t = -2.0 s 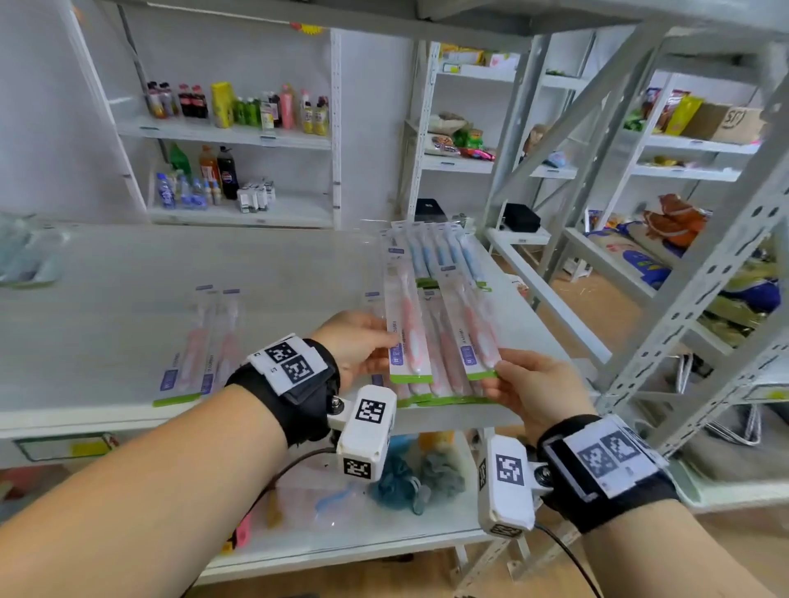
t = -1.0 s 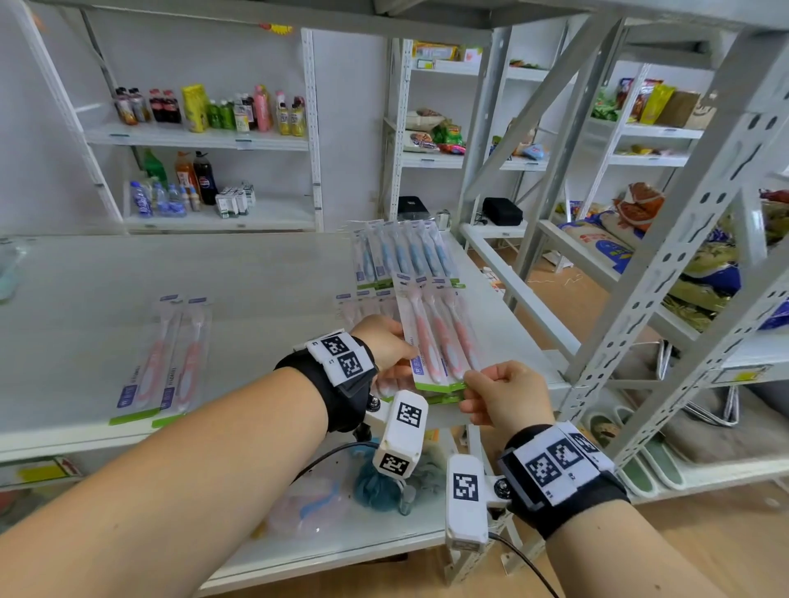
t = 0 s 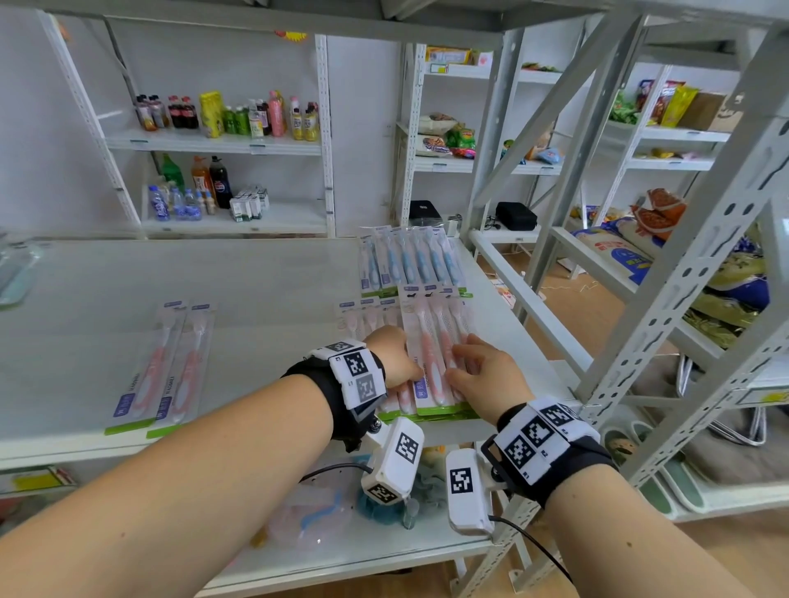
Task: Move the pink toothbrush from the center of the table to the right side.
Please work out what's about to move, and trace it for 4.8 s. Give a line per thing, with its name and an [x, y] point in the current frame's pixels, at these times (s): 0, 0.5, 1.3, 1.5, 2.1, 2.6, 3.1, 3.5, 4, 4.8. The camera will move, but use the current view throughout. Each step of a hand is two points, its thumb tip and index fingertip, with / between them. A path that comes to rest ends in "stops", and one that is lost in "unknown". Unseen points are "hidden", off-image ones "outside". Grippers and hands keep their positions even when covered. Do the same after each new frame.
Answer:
pink toothbrush pack: [152, 367] [152, 367] [151, 360] [135, 362] [117, 339] [115, 343] [121, 349] [207, 321] [341, 342] [374, 348]
pink toothbrush pack: [186, 370] [186, 370] [172, 366] [161, 365] [181, 364] [173, 374] [202, 345] [307, 317] [380, 344] [398, 352]
left hand: [420, 372]/[413, 370] [380, 352]/[382, 332] [158, 396]/[129, 371] [135, 404]/[114, 402] [116, 388]/[98, 379] [116, 388]/[98, 368] [107, 371]/[98, 382] [198, 348]/[190, 349] [335, 372]/[341, 360] [381, 384]/[384, 367]
right hand: [448, 371]/[449, 346] [428, 350]/[432, 324] [170, 392]/[201, 376] [135, 415]/[189, 396] [197, 401]/[215, 401] [181, 407]/[208, 393] [227, 354]/[234, 375] [334, 358]/[325, 345] [408, 382]/[404, 384] [427, 398]/[425, 400]

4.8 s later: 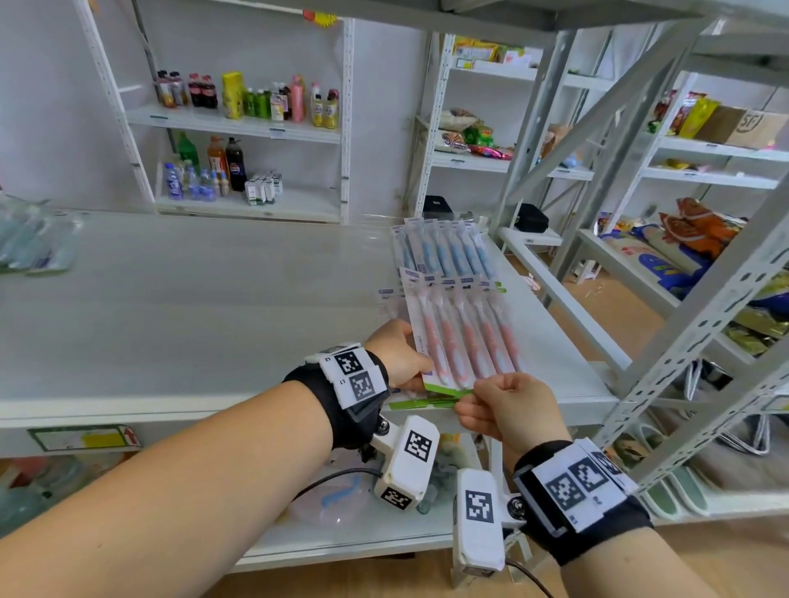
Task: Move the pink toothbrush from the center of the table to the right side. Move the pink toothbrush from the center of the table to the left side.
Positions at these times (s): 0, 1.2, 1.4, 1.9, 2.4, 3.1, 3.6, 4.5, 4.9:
pink toothbrush pack: [427, 333] [424, 321] [424, 319] [429, 339] [439, 340] stops
purple toothbrush pack: hidden hidden hidden hidden hidden hidden hidden outside [87, 287]
left hand: [431, 368]/[434, 352] [472, 375]/[460, 328] [472, 369]/[460, 326] [440, 345]/[450, 337] [453, 344]/[454, 341] [372, 319]/[343, 293] outside outside outside
right hand: [476, 384]/[474, 386] [476, 357]/[487, 325] [477, 356]/[487, 324] [484, 355]/[501, 324] [496, 356]/[510, 329] [439, 310]/[449, 279] [116, 297]/[142, 278] outside [110, 307]/[110, 319]

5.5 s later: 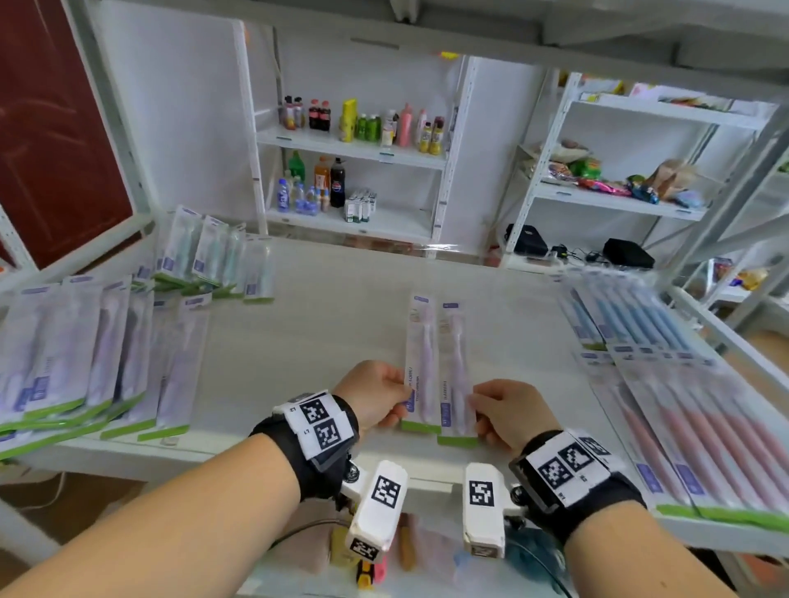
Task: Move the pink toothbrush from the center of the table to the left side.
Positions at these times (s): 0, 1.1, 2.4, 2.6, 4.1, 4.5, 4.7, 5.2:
purple toothbrush pack: [422, 364] [424, 367] [431, 377] [424, 361] stops
purple toothbrush pack: [455, 372] [450, 381] [455, 379] [444, 360] stops
purple toothbrush pack: hidden hidden hidden hidden outside outside [26, 292] [284, 337]
purple toothbrush pack: hidden hidden hidden hidden [97, 344] [116, 335] [160, 329] [341, 340]
left hand: [404, 389]/[415, 391] [407, 390]/[409, 380] [442, 401]/[428, 359] [421, 380]/[409, 348] [10, 358]/outside outside [14, 296]/[14, 312] [278, 347]/[273, 356]
right hand: [473, 397]/[464, 400] [449, 404]/[457, 377] [453, 401]/[458, 380] [458, 384]/[462, 370] [126, 359]/[138, 362] [149, 349]/[164, 354] [186, 341]/[206, 349] [358, 352]/[366, 370]

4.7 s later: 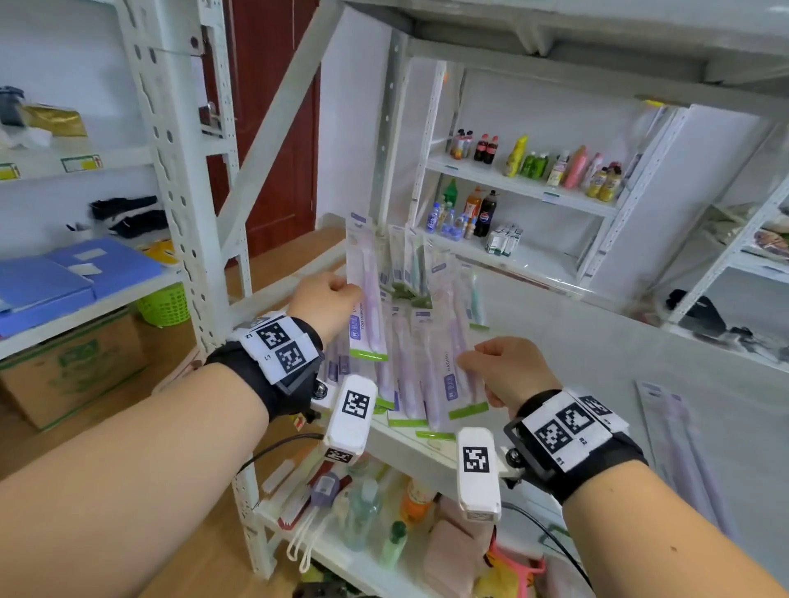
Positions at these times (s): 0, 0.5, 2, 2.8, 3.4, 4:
purple toothbrush pack: [364, 290] [541, 379] [595, 423] [626, 446] [635, 430] [634, 418]
purple toothbrush pack: [455, 345] [613, 403] [644, 454] [648, 447] stops
left hand: [354, 290]/[353, 303] [530, 386]/[534, 395] [583, 425]/[587, 425] [626, 446]/[617, 430] [678, 495]/[661, 444] [601, 415]/[602, 387]
right hand: [462, 360]/[470, 370] [626, 419]/[630, 439] [695, 466]/[694, 451] [713, 503]/[709, 465] [715, 501]/[711, 469] [707, 449]/[702, 424]

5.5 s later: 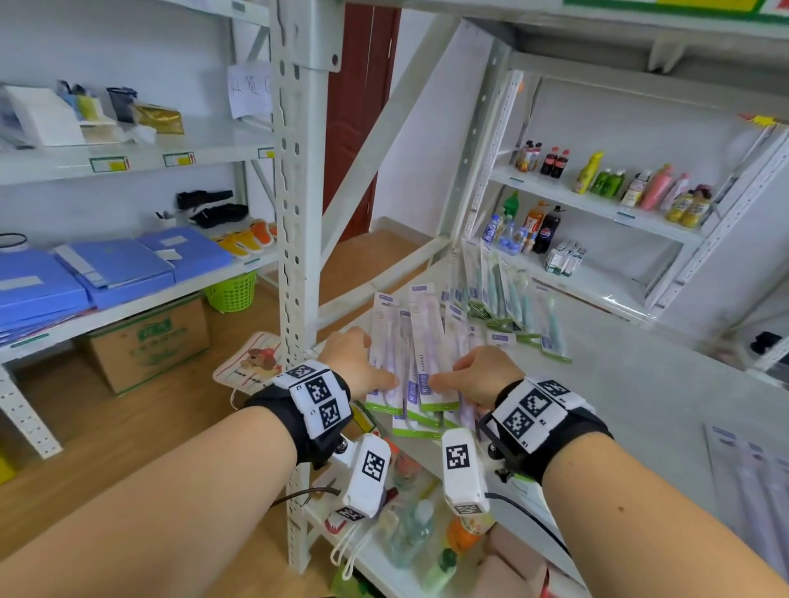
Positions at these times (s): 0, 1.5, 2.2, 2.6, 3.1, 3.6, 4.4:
purple toothbrush pack: [385, 351] [616, 386] [673, 457] [675, 466] [668, 468] [672, 477] [684, 461]
purple toothbrush pack: [430, 348] [707, 444] [744, 506] [746, 509] [710, 479] stops
left hand: [397, 379]/[366, 341] [599, 414]/[612, 412] [664, 478]/[666, 465] [664, 484]/[668, 469] [665, 488]/[655, 458] [674, 499]/[662, 465] [747, 558]/[724, 489]
right hand: [427, 381]/[459, 384] [726, 506]/[724, 461] [764, 566]/[756, 518] [770, 570]/[755, 520] outside outside outside

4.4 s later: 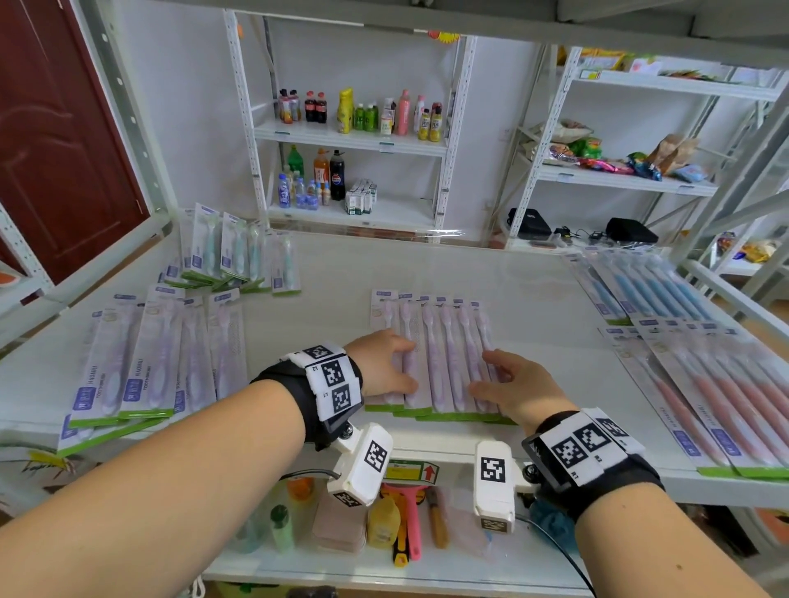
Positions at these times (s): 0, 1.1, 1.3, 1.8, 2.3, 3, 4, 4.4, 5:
purple toothbrush pack: [107, 360] hidden hidden [111, 360] [100, 360] [64, 333] [349, 333] [362, 344] [365, 352]
purple toothbrush pack: [154, 351] hidden hidden [154, 352] [145, 349] [154, 339] [467, 307] [496, 335] [480, 347]
left hand: [419, 383]/[412, 340] [299, 318]/[307, 297] [185, 320]/[195, 301] [108, 361]/[78, 364] [106, 375]/[74, 398] [65, 357]/[63, 375] [341, 357]/[338, 367] [350, 364]/[351, 368] [352, 368]/[354, 349]
right hand: [469, 385]/[482, 349] [371, 333]/[380, 309] [271, 339]/[281, 321] [144, 371]/[175, 369] [127, 394]/[166, 379] [147, 353]/[175, 370] [485, 350]/[482, 344] [511, 374]/[509, 370] [498, 376]/[495, 377]

